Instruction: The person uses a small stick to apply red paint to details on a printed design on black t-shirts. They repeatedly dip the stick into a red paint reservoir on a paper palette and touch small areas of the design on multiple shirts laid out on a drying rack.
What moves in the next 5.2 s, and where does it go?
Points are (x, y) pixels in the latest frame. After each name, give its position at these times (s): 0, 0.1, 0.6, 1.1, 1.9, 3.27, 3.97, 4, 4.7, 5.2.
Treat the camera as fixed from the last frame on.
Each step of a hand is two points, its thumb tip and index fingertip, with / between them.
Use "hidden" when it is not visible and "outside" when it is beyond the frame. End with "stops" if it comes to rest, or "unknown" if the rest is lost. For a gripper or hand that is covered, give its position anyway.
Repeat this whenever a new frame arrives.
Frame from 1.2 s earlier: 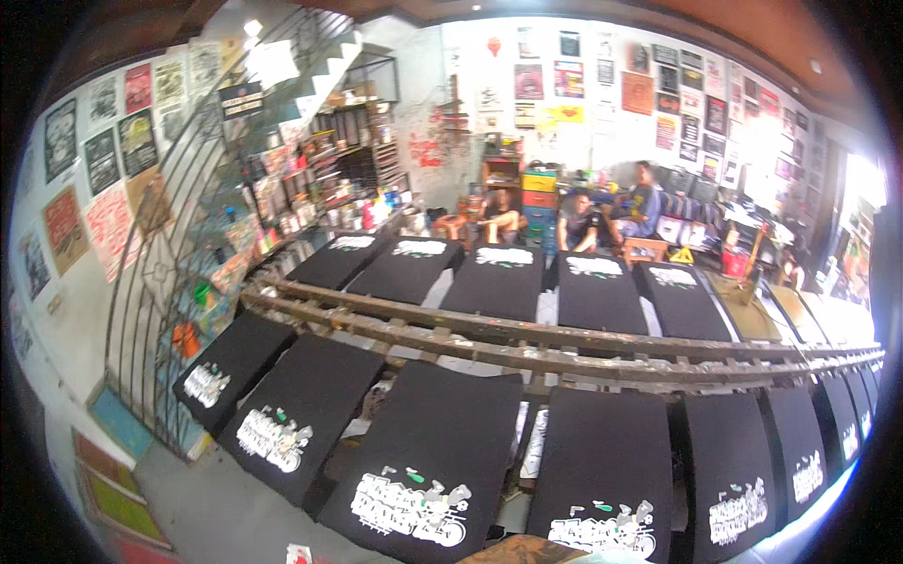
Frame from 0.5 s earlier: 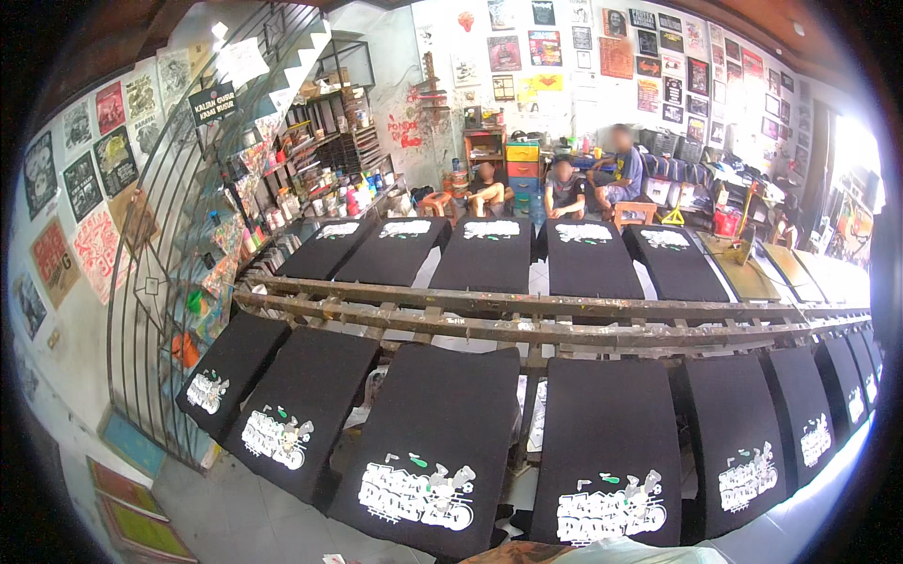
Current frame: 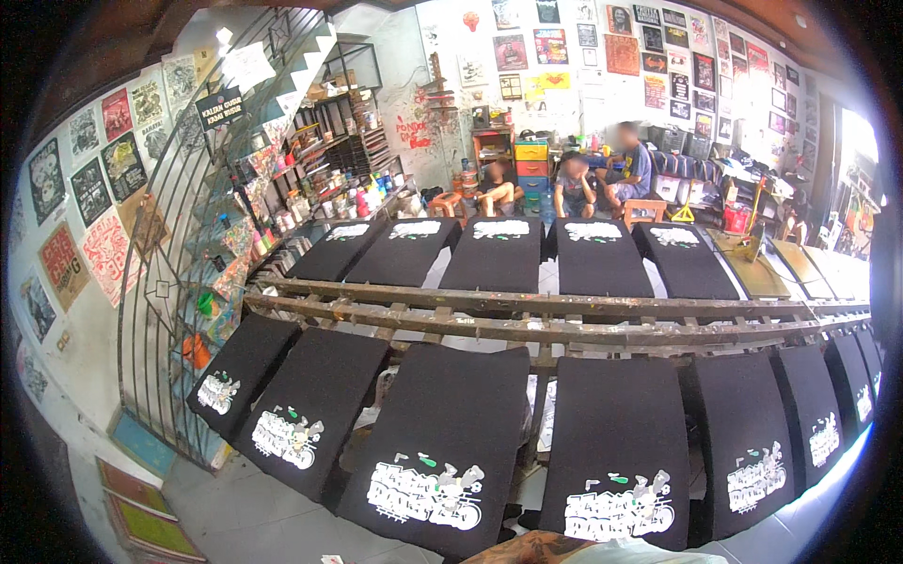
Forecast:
white paper palette with red paint: (332, 560) (333, 563) outside outside (317, 545) (324, 559) (253, 539) (252, 533) outside outside
small thin wooden stick: hidden hidden hidden hidden (321, 531) (305, 540) hidden hidden hidden hidden
left hand: (327, 550)/(334, 543) (327, 552)/(333, 545) (334, 562)/(340, 555) outside outside/(307, 558) outside/(311, 558) (246, 562)/(248, 546) (245, 559)/(248, 544) outside outside
right hand: (405, 540)/(396, 536) (404, 541)/(396, 538) (395, 548)/(389, 547) outside (341, 530)/(320, 527) (317, 535)/(306, 533) (330, 556)/(310, 555) (331, 562)/(313, 561) outside outside

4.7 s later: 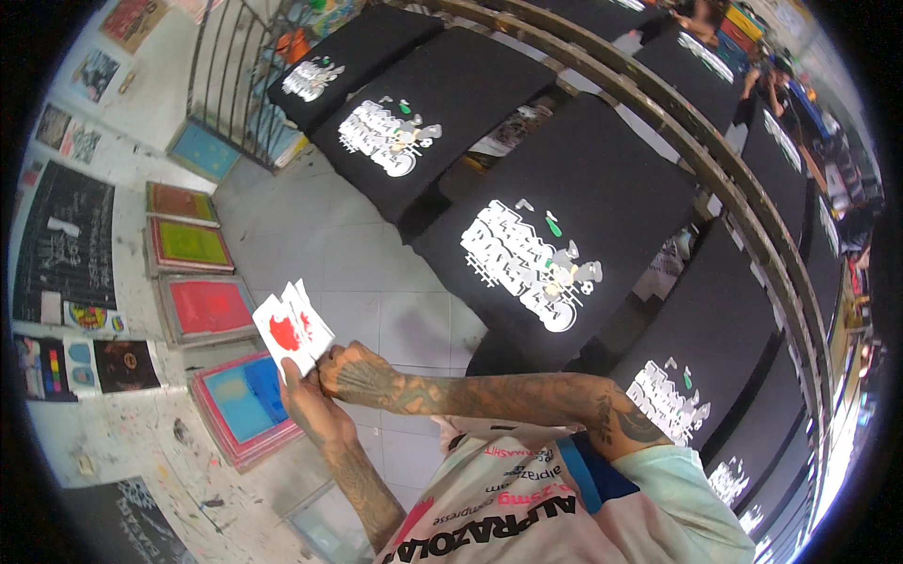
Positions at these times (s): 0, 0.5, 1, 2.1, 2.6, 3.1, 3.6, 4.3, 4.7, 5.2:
white paper palette with red paint: (292, 330) (292, 328) (295, 333) (283, 338) (248, 362) (255, 320) (262, 286) (299, 297) (337, 313) (364, 330)
small thin wooden stick: hidden hidden hidden hidden (356, 336) (418, 326) (454, 360) (570, 351) (574, 322) (577, 294)
left hand: (279, 359)/(294, 343) (278, 353)/(291, 340) (291, 357)/(297, 342) (279, 354)/(279, 339) (265, 364)/(268, 349) (255, 335)/(260, 320) (262, 302)/(270, 291) (295, 315)/(305, 303) (337, 331)/(342, 323) (367, 343)/(367, 339)
right hand: (339, 381)/(341, 376) (329, 382)/(331, 376) (339, 366)/(340, 361) (346, 356)/(343, 339) (361, 335)/(359, 332) (423, 331)/(418, 326) (463, 358)/(464, 355) (571, 350)/(573, 348) (610, 311)/(612, 308) (584, 301)/(586, 293)

